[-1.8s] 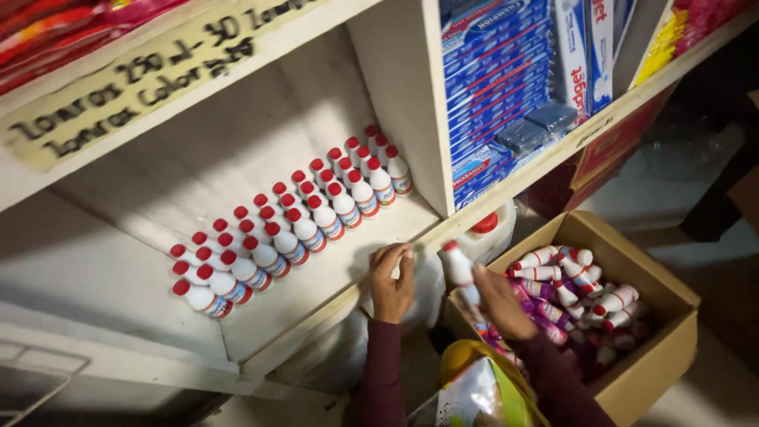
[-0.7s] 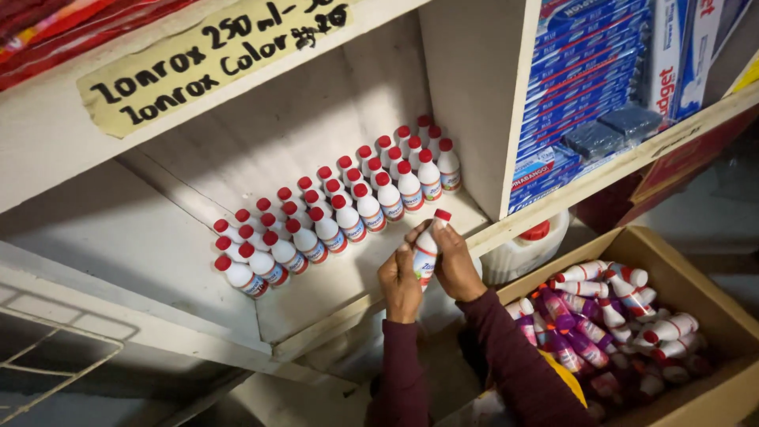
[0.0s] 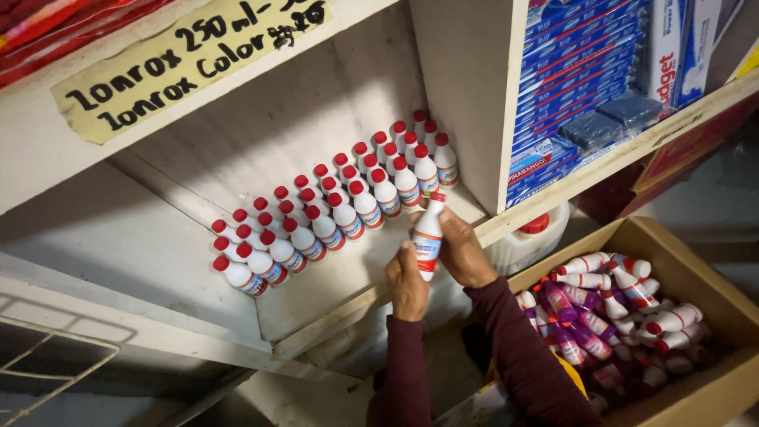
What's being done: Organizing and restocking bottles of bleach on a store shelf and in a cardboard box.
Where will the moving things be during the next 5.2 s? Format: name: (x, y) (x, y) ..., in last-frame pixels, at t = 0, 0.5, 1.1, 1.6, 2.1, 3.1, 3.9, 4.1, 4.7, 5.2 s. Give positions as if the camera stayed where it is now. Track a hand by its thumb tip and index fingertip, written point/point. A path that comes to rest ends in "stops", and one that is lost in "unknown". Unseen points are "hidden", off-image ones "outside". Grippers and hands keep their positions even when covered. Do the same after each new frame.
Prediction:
small white bleach bottle with red cap: (428, 236) (417, 232) (410, 222) (416, 219) (404, 226) (260, 274) (266, 272) (262, 271) (275, 268) (250, 283)
left hand: (407, 243)/(431, 255) (397, 244)/(401, 230) (429, 242)/(416, 223) (424, 239)/(417, 221) (411, 244)/(400, 231) (292, 303)/(272, 298) (310, 309)/(294, 291) (305, 307)/(285, 291) (307, 305)/(283, 292) (306, 301)/(270, 289)
right hand: (451, 210)/(427, 205) (413, 241)/(413, 221) (427, 224)/(419, 207) (432, 228)/(431, 210) (418, 244)/(420, 216) (285, 270)/(281, 279) (277, 291)/(276, 268) (270, 294)/(269, 275) (279, 289)/(280, 268) (271, 290)/(270, 281)

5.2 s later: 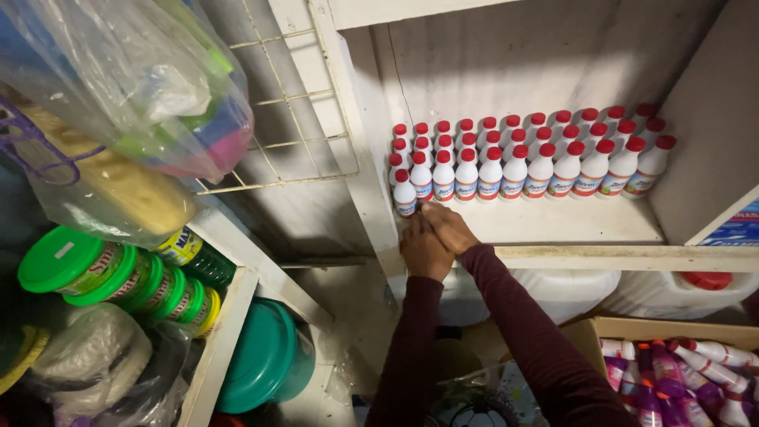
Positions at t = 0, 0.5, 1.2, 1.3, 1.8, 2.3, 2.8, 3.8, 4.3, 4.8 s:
small white bleach bottle with red cap: (404, 195) (396, 195) (433, 199) stops
left hand: (447, 233)/(424, 207) (443, 229)/(410, 208) (474, 242)/(469, 231) (518, 266)/(509, 246) (581, 324)/(590, 313) (622, 364)/(622, 346) outside outside outside outside
right hand: (426, 207)/(422, 202) (422, 208)/(415, 204) (475, 237)/(466, 228) (508, 251)/(500, 242) (593, 326)/(589, 313) (621, 390)/(618, 384) outside outside outside outside

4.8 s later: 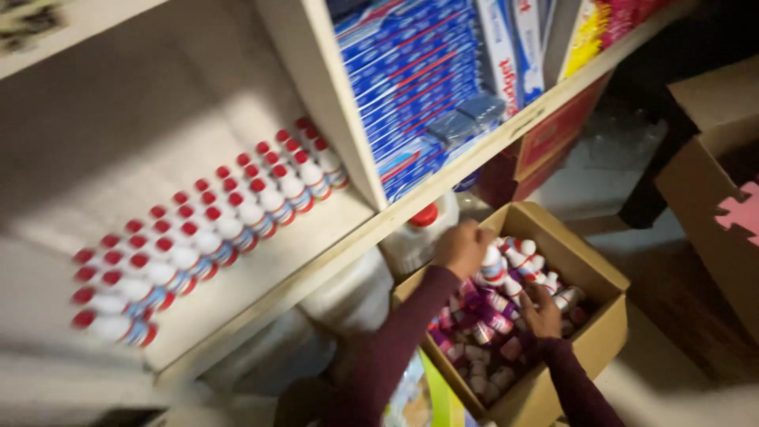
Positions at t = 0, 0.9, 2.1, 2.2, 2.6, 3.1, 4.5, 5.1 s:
small white bleach bottle with red cap: (492, 262) (284, 300) (275, 319) (277, 307) (306, 293) (315, 277) (309, 317) (336, 328)
left hand: (491, 226)/(478, 236) (292, 309)/(276, 295) (250, 316)/(274, 315) (263, 316)/(266, 305) (311, 327)/(293, 296) (323, 320)/(298, 294) (320, 326)/(299, 309) (350, 349)/(339, 328)
right hand: (521, 295)/(530, 282) (302, 293)/(290, 306) (285, 330)/(277, 295) (289, 317)/(278, 291) (320, 290)/(301, 281) (314, 302)/(319, 266) (326, 297)/(300, 297) (349, 277)/(336, 299)

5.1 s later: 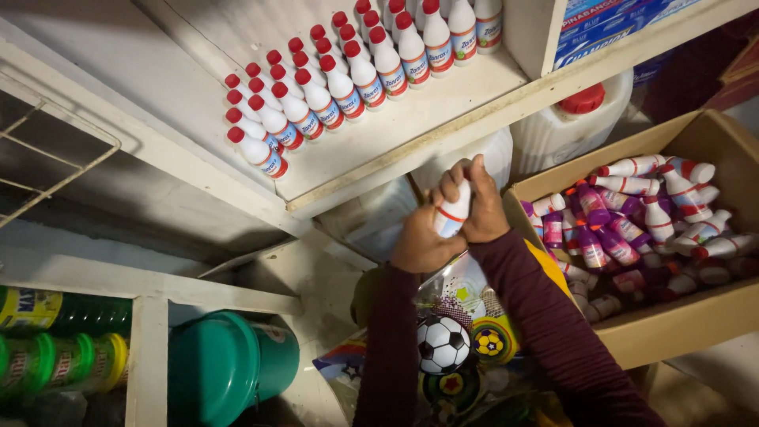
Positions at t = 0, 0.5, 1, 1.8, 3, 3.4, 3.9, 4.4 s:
small white bleach bottle with red cap: (453, 209) (460, 210) (459, 218) (436, 185) (442, 166) (428, 168) (400, 164) (293, 146)
left hand: (461, 234)/(454, 211) (474, 212)/(459, 206) (443, 199)/(458, 223) (419, 196)/(426, 201) (418, 207)/(415, 189) (427, 208)/(408, 183) (404, 201)/(379, 183) (308, 169)/(282, 156)
right hand: (483, 158)/(461, 180) (504, 147)/(481, 178) (500, 149)/(485, 180) (438, 180)/(434, 163) (451, 169)/(434, 157) (427, 191)/(430, 158) (415, 188)/(413, 161) (314, 170)/(306, 137)

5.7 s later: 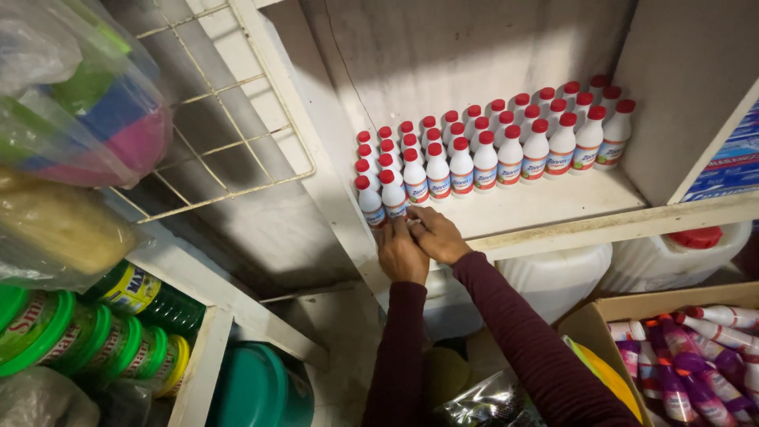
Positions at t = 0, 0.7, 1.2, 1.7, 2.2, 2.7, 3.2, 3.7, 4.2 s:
left hand: (412, 226)/(405, 219) (428, 238)/(419, 221) (624, 314)/(631, 296) (635, 343)/(628, 326) (638, 351)/(628, 334) (641, 353)/(632, 336) (645, 355)/(637, 338) (643, 359)/(633, 340) (656, 355)/(649, 337)
right hand: (411, 225)/(407, 208) (471, 269)/(472, 245) (604, 295)/(597, 283) (665, 408)/(659, 403) outside/(663, 426) (647, 414)/(658, 390) (678, 393)/(716, 377) (687, 363)/(701, 354) (685, 362)/(696, 351)

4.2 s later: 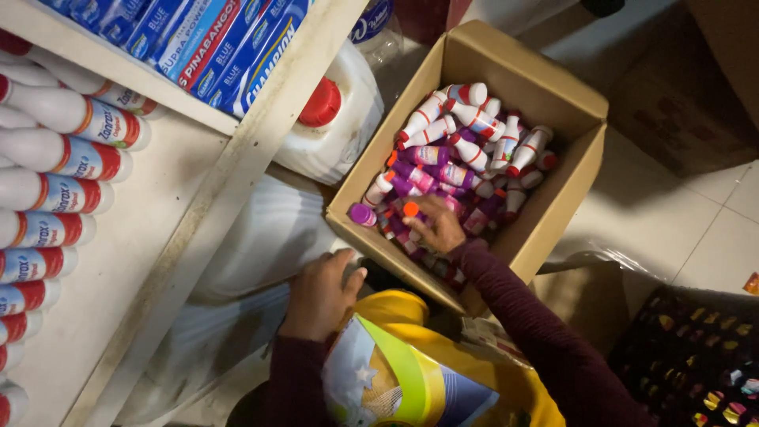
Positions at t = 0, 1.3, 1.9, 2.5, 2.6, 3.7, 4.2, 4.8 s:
left hand: (361, 271)/(351, 253) (373, 248)/(367, 229) (399, 176)/(401, 163) (427, 156)/(416, 119) (429, 163)/(419, 133) (437, 165)/(439, 131) (434, 187)/(426, 148) (407, 213)/(410, 193)
right hand: (407, 220)/(410, 199) (449, 187)/(467, 156) (465, 181)/(468, 154) (445, 175)/(453, 141) (444, 186)/(452, 156) (448, 176)/(468, 138) (449, 173)/(466, 145) (427, 222)/(440, 202)

